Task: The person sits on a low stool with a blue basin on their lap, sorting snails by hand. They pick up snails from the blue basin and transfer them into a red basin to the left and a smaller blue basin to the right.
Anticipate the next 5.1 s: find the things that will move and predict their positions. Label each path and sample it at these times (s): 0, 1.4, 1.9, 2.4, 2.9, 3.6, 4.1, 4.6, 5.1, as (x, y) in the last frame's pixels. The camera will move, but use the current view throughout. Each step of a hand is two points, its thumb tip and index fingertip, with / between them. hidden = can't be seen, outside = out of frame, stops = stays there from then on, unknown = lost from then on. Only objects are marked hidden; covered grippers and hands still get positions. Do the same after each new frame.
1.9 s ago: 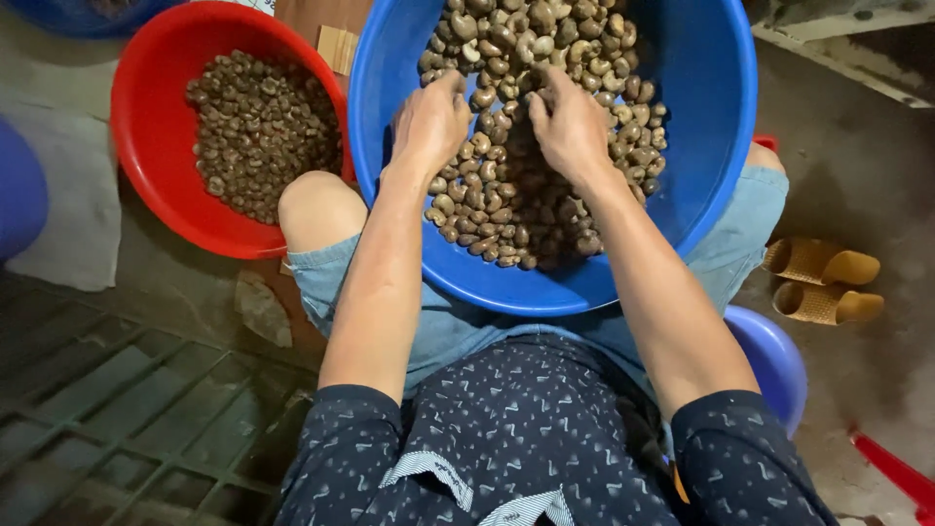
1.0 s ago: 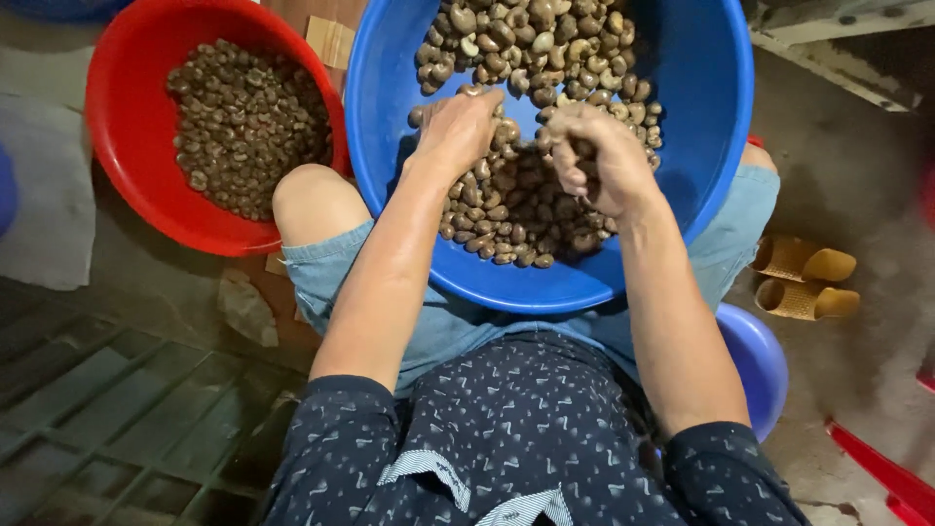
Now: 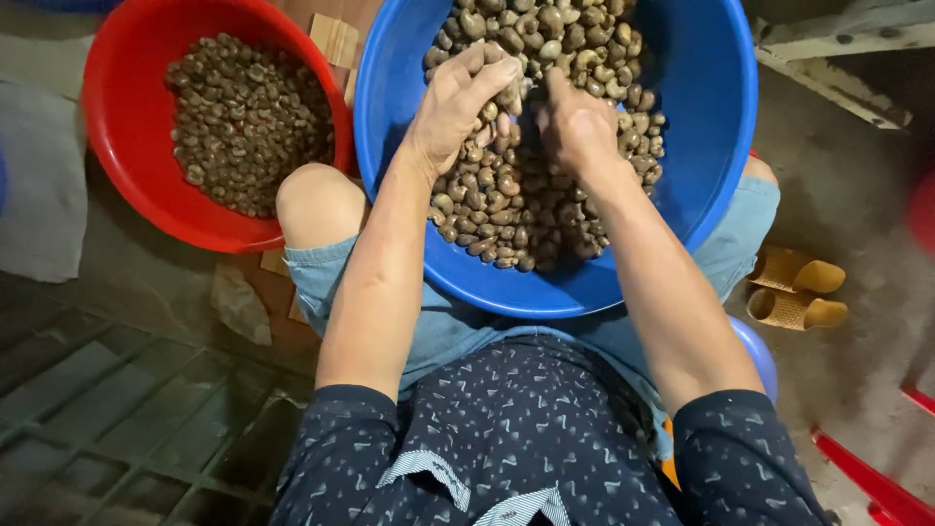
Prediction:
handful of brown snails: hidden (796, 261) (708, 398) hidden hidden hidden hidden hidden hidden
left hand: (513, 70)/(517, 77) (555, 141)/(567, 125) (574, 138)/(580, 100) (549, 167)/(558, 154) (476, 138)/(493, 131) (444, 143)/(454, 113) (454, 139)/(464, 133) (479, 143)/(474, 132) (439, 164)/(445, 164)
right hand: (547, 84)/(558, 108) (840, 236)/(798, 237) (736, 383)/(718, 375) (723, 343)/(729, 339) (637, 183)/(639, 161) (583, 156)/(581, 139) (572, 163)/(580, 155) (583, 162)/(589, 149) (589, 162)/(599, 152)

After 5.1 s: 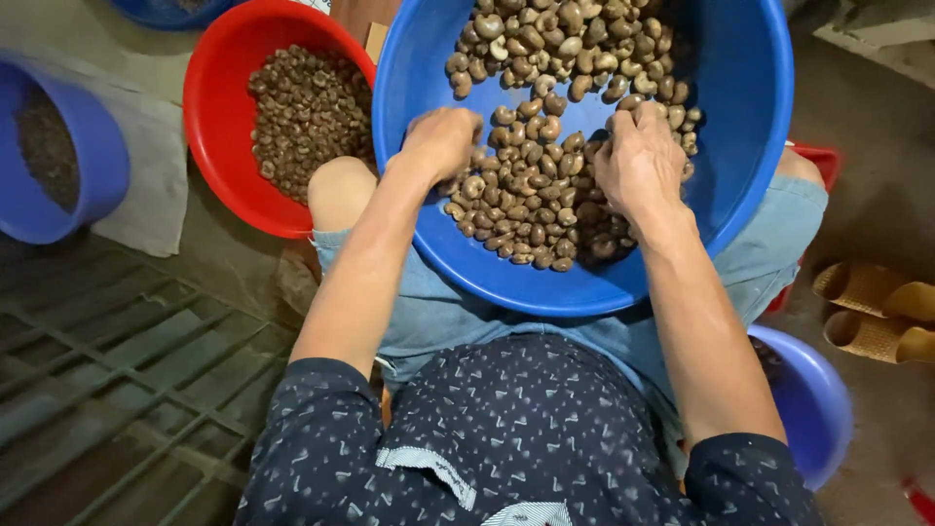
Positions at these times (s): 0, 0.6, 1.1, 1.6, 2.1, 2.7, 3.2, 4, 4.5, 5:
handful of brown snails: hidden hidden hidden hidden hidden hidden hidden hidden (433, 63) (458, 107)
left hand: (459, 149)/(466, 149) (479, 148)/(495, 120) (463, 135)/(479, 121) (478, 139)/(490, 109) (461, 111)/(477, 62) (506, 124)/(502, 106) (493, 80)/(493, 56) (517, 113)/(517, 98) (421, 26)/(451, 24) (475, 115)/(488, 107)
right hand: (612, 145)/(622, 135) (603, 135)/(620, 134) (596, 146)/(608, 144) (521, 149)/(529, 97) (523, 188)/(526, 151) (534, 184)/(531, 158) (533, 187)/(528, 160) (529, 179)/(524, 156) (548, 93)/(531, 70) (554, 101)/(553, 80)

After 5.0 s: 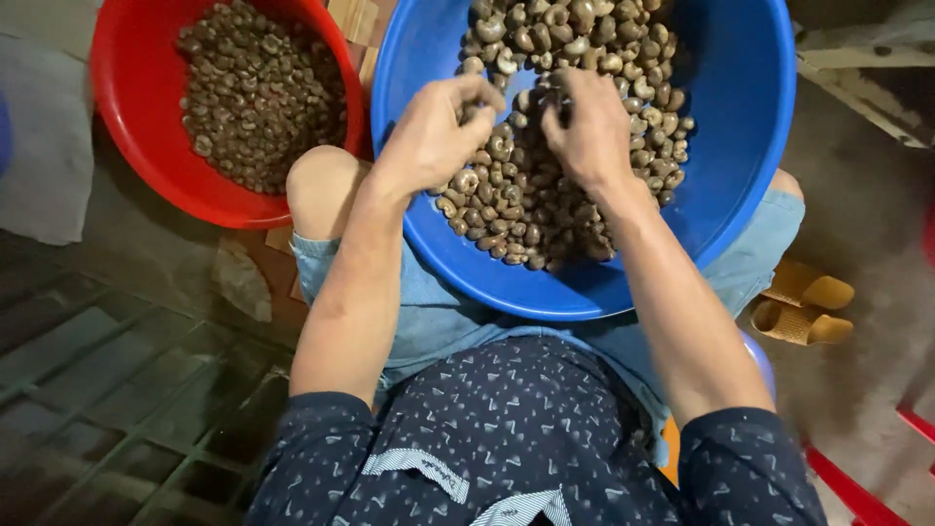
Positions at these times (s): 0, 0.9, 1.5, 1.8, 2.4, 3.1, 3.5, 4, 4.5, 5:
handful of brown snails: hidden hidden (598, 102) (589, 127) (600, 141) (611, 156) (601, 159) (600, 160) (512, 192) (470, 192)
left hand: (485, 121)/(499, 112) (463, 103)/(476, 51) (508, 100)/(517, 79) (518, 123)/(520, 106) (509, 90)/(516, 63) (528, 51)/(542, 61) (511, 103)/(511, 92) (506, 134)/(497, 104) (544, 139)/(543, 125) (494, 176)/(502, 153)
right hand: (557, 106)/(559, 85) (578, 113)/(569, 85) (619, 75)/(586, 65) (603, 68)/(587, 99) (555, 105)/(568, 88) (618, 105)/(613, 119) (614, 103)/(595, 113) (607, 111)/(593, 118) (537, 129)/(490, 148) (511, 142)/(452, 136)

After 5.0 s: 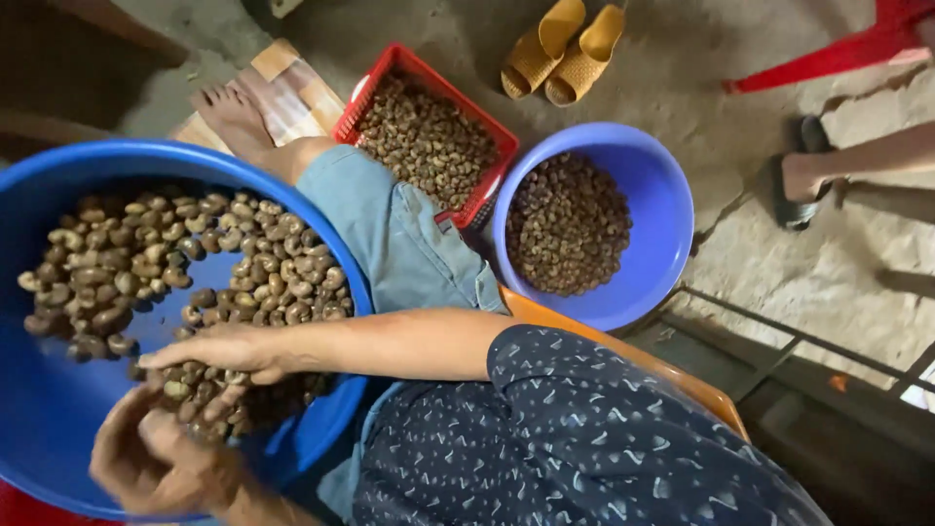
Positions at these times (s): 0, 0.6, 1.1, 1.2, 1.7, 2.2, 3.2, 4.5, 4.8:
handful of brown snails: (207, 389) (475, 199) (540, 151) hidden hidden hidden hidden hidden hidden
left hand: (145, 417)/(124, 402) (135, 452)/(132, 441) (195, 385)/(187, 375) (186, 368)/(177, 358) (130, 350)/(99, 324) (147, 311)/(144, 302) (20, 337)/(8, 327) (113, 272)/(76, 271) (125, 289)/(82, 277)
right hand: (147, 360)/(152, 377) (447, 180)/(442, 202) (528, 172)/(540, 152) (504, 148)/(508, 118) (238, 317)/(178, 299) (262, 341)/(207, 307) (157, 331)/(111, 294) (128, 284)/(87, 284) (113, 268)/(66, 257)

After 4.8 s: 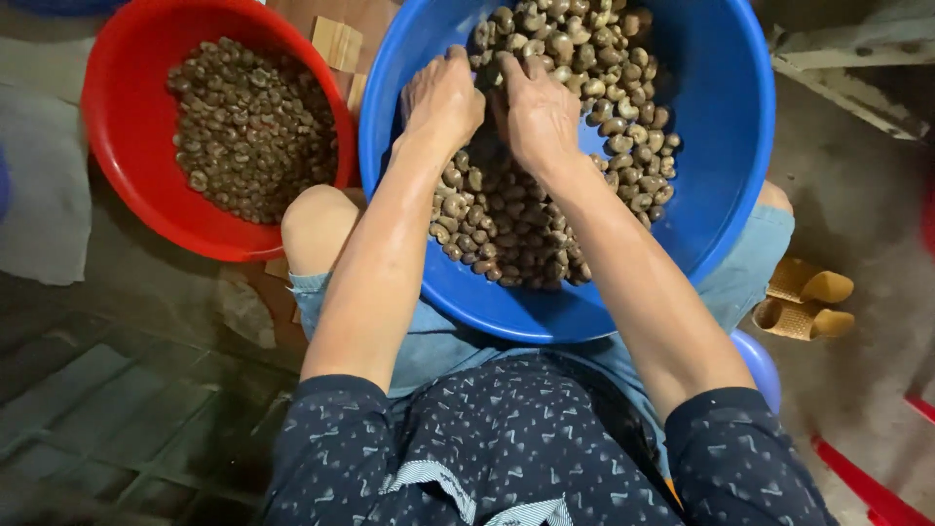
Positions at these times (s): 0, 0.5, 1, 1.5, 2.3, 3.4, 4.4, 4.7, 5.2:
handful of brown snails: hidden hidden (614, 188) hidden hidden (585, 159) (697, 190) (798, 316) (698, 405)
left hand: (460, 95)/(453, 56) (478, 64)/(488, 74) (489, 124)/(481, 103) (511, 92)/(510, 92) (514, 104)/(503, 116) (497, 113)/(483, 110) (465, 154)/(466, 146) (477, 183)/(493, 173) (521, 201)/(537, 178)
right hand: (506, 91)/(508, 56) (527, 119)/(525, 110) (632, 138)/(611, 148) (557, 134)/(550, 101) (544, 132)/(553, 134) (576, 113)/(571, 118) (718, 139)/(699, 154) (831, 286)/(807, 286) (708, 383)/(703, 395)

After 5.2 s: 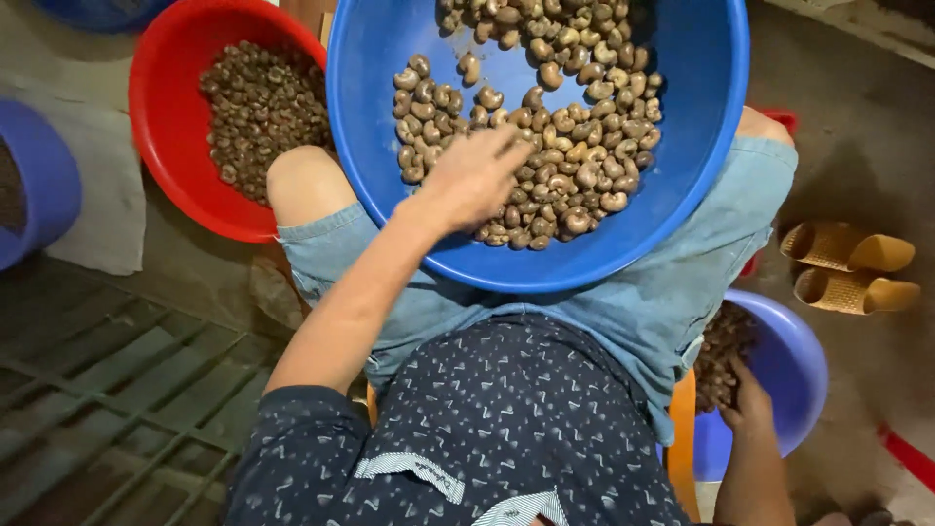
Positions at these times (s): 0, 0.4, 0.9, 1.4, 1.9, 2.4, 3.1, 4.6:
left hand: (505, 175)/(522, 149) (472, 208)/(476, 199) (463, 119)/(484, 74) (487, 109)/(501, 96) (484, 115)/(491, 80) (497, 112)/(515, 81) (493, 116)/(498, 106) (520, 62)/(517, 87)
right hand: (737, 356)/(731, 369) (726, 351)/(749, 354) (594, 165)/(615, 113) (500, 132)/(521, 69) (480, 186)/(483, 144) (547, 103)/(540, 84) (536, 64)/(525, 35) (648, 111)/(652, 95)

